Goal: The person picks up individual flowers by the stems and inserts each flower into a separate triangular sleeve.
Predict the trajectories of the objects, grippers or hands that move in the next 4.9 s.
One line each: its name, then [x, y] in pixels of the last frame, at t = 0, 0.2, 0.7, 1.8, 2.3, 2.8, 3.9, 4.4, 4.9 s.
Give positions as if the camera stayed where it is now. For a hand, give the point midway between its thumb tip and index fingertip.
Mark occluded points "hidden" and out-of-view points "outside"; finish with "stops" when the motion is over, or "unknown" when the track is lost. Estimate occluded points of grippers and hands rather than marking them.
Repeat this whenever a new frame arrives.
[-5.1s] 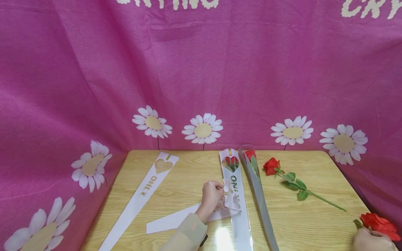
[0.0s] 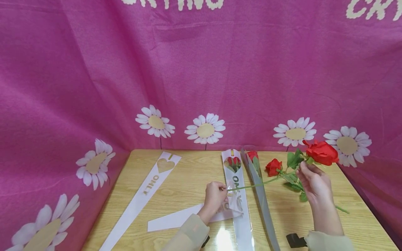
large red rose with green stem: [301, 163] [299, 161] [286, 159] [260, 160] [259, 164] [249, 171] [244, 178] stops
white triangular ONLY sleeve: [190, 213] [190, 213] [187, 214] [185, 210] [193, 204] [195, 199] stops
left hand: [228, 187] [228, 187] [230, 186] [232, 184] [234, 179] [234, 177] [233, 174] stops
right hand: [300, 162] [297, 158] [286, 151] [259, 158] [257, 162] [249, 170] [246, 178] stops

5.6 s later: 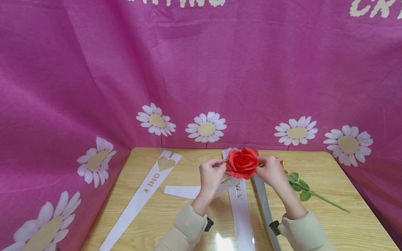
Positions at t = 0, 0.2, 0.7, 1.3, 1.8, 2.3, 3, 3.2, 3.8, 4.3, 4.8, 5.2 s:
large red rose with green stem: [241, 166] [238, 164] [237, 163] [237, 162] [232, 164] [233, 164] [233, 168] [233, 170] [221, 182] [221, 183] [225, 185] [229, 187]
white triangular ONLY sleeve: [217, 190] [217, 189] [215, 187] [212, 185] [212, 186] [209, 189] [186, 194] [185, 194] [184, 197] [188, 200] [189, 201] [193, 201]
left hand: [228, 161] [227, 159] [226, 159] [225, 156] [225, 155] [228, 155] [230, 155] [230, 156] [232, 158] [232, 159] [234, 160] [238, 164]
right hand: [253, 163] [250, 161] [248, 161] [246, 152] [240, 166] [236, 169] [233, 172] [233, 174] [232, 176] [233, 175] [245, 183] [232, 191]

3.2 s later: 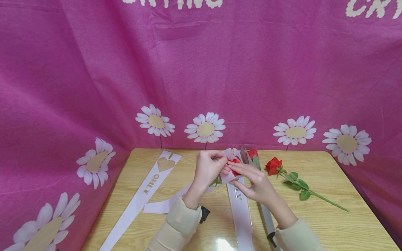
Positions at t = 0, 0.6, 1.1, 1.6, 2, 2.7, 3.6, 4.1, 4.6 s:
large red rose with green stem: [231, 169] [220, 181] [220, 183] [224, 185] [228, 187] [226, 184] [220, 164] [212, 162] [211, 165]
white triangular ONLY sleeve: [184, 195] [183, 197] [187, 200] [188, 201] [192, 201] [205, 200] [208, 198] [211, 198] [215, 199]
left hand: [229, 156] [231, 158] [230, 159] [233, 160] [236, 164] [225, 170] [209, 172] [206, 171] [208, 175]
right hand: [232, 173] [230, 176] [231, 175] [244, 182] [231, 190] [233, 190] [232, 163] [218, 164] [217, 168]

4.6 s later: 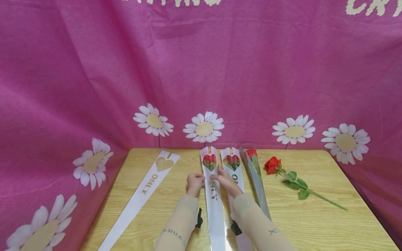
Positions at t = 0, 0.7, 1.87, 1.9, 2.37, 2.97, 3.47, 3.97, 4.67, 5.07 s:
white triangular ONLY sleeve: [143, 194] [143, 194] [143, 194] [143, 194] [142, 193] [149, 193] [155, 194] [163, 192] [166, 194] [170, 195]
left hand: [207, 174] [206, 176] [161, 176] [159, 177] [148, 182] [149, 183] [154, 183] [164, 177] [166, 182] [171, 184]
right hand: [216, 168] [216, 171] [181, 186] [181, 186] [170, 189] [166, 190] [167, 189] [173, 184] [187, 169] [203, 160]

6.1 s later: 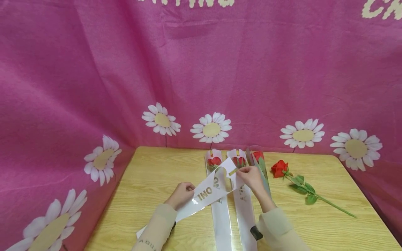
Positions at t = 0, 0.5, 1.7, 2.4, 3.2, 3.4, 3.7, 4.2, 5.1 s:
white triangular ONLY sleeve: [194, 202] [201, 207] [192, 207] [188, 208] stops
left hand: [197, 189] [205, 189] [228, 186] [221, 185] [221, 188] stops
right hand: [238, 170] [247, 182] [232, 187] [240, 187] [242, 180] [260, 166] [284, 162] [291, 172] [287, 178]

